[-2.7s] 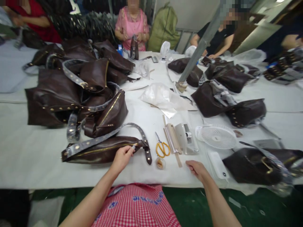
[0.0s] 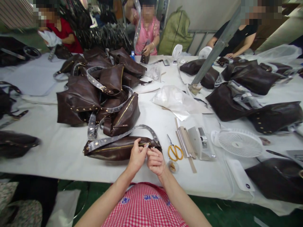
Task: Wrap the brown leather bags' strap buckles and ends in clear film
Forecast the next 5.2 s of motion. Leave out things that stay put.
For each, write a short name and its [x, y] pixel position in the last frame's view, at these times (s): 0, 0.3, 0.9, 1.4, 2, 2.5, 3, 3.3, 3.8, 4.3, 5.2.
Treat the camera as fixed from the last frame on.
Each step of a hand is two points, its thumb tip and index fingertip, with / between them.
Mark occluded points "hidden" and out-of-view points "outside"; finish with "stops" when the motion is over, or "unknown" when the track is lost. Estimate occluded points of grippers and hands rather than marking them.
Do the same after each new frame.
brown leather bag with studded strap: [117, 150] [117, 151] [117, 150] [116, 151] [117, 152] [123, 151] [123, 150] [119, 146] [121, 146] [133, 144] [148, 127]
narrow clear zipper-pull sleeve: [147, 148] [147, 148] [146, 145] [146, 149] [152, 141] [157, 136] stops
left hand: [147, 146]/[142, 139] [145, 147]/[141, 140] [143, 149]/[143, 142] [144, 148]/[141, 149] [145, 146]/[144, 152] [102, 146]/[102, 144] [99, 146]/[101, 145] [100, 156]/[104, 154] [110, 155]/[116, 149] [126, 123]/[130, 131] [141, 104]/[145, 103]
right hand: [150, 149]/[151, 152] [148, 149]/[145, 150] [149, 143]/[147, 143] [150, 153]/[147, 154] [148, 147]/[146, 147] [163, 142]/[162, 140] [141, 118]/[134, 118] [143, 103]/[139, 106] [134, 116]/[132, 119] [102, 146]/[100, 154] [179, 99]/[170, 101]

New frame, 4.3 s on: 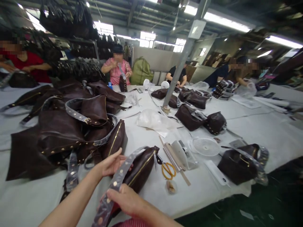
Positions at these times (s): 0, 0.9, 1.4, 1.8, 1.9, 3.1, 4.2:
brown leather bag with studded strap: [137, 175] [149, 152] [139, 168] [140, 175] [137, 176] [137, 183] [135, 177]
left hand: [126, 153]/[130, 161] [144, 134]/[144, 131] [139, 140]/[139, 129] [167, 154]/[163, 134] [166, 153]/[162, 135] [157, 141]/[159, 147] [135, 109]/[135, 113]
right hand: [107, 189]/[101, 203] [163, 122]/[156, 125] [158, 128]/[153, 127] unknown

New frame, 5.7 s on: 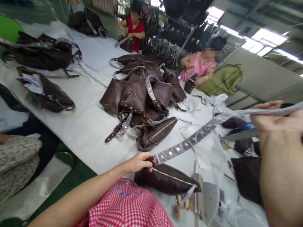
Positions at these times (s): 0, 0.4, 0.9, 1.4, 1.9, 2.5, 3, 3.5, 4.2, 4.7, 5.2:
brown leather bag with studded strap: [166, 180] [162, 178] [171, 177] [171, 177] [173, 178] [174, 178] [179, 183] [178, 182] [182, 185] [184, 187] [189, 188]
left hand: [152, 168]/[155, 164] [159, 167]/[161, 165] [167, 171]/[167, 173] [168, 173]/[166, 176] [169, 174]/[168, 178] [170, 170]/[173, 172] [181, 166]/[179, 168] [179, 169]/[177, 170] [185, 171]/[183, 171] [187, 172]/[186, 167] [195, 170]/[191, 171]
right hand: outside/[285, 119] [175, 151]/[174, 153] [175, 172]/[171, 171] [176, 174]/[173, 176] [175, 175]/[172, 179] [176, 175]/[171, 177] [196, 162]/[186, 158] [194, 161]/[188, 158] [199, 168]/[187, 158] [206, 167]/[192, 163] [211, 165]/[206, 169]

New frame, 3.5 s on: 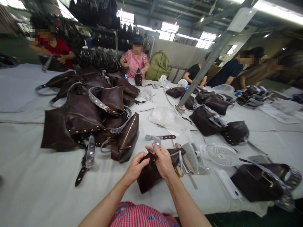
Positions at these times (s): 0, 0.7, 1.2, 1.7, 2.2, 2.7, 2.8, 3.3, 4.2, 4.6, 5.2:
brown leather bag with studded strap: [153, 172] [157, 172] [160, 171] [162, 170] [165, 166] [167, 167] [166, 167] [166, 168] [168, 165] [170, 165] [156, 171]
left hand: [150, 160]/[150, 161] [155, 157]/[154, 159] [157, 157]/[156, 153] [160, 151]/[160, 154] [162, 150]/[162, 149] [165, 149]/[164, 150] [165, 149]/[164, 150] [165, 148]/[165, 145] [167, 145]/[166, 147] [169, 156]/[169, 151] [151, 174]/[150, 167]
right hand: [154, 145]/[152, 145] [160, 149]/[152, 146] [165, 143]/[158, 146] [166, 140]/[167, 145] [171, 143]/[170, 142] [169, 148]/[167, 150] [169, 147]/[167, 150] [168, 149]/[166, 150] [170, 145]/[167, 140] [173, 146]/[169, 141] [153, 170]/[149, 168]

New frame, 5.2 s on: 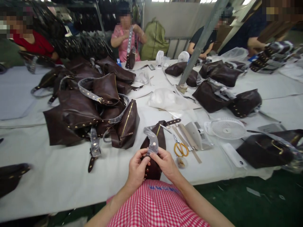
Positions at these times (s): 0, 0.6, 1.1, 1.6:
left hand: [149, 158]/[149, 152] [147, 158]/[147, 156] [148, 142]/[144, 146] [146, 157]/[148, 159]
right hand: [151, 154]/[147, 152] [149, 155]/[146, 151] [146, 159]/[145, 159] [152, 120]/[147, 125]

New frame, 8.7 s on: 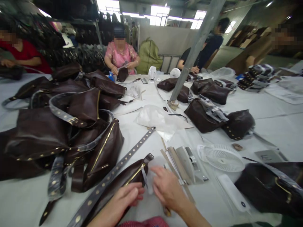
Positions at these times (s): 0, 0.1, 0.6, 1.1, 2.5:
clear plastic film piece: [154, 177] [145, 184] [138, 193] [132, 183] [104, 202]
left hand: [135, 189]/[140, 188] [146, 189]/[148, 190] [139, 172]/[140, 174] [140, 169]/[136, 176] [112, 184]/[110, 186]
right hand: [155, 183]/[152, 181] [148, 204]/[140, 195] [152, 203]/[146, 196] unknown

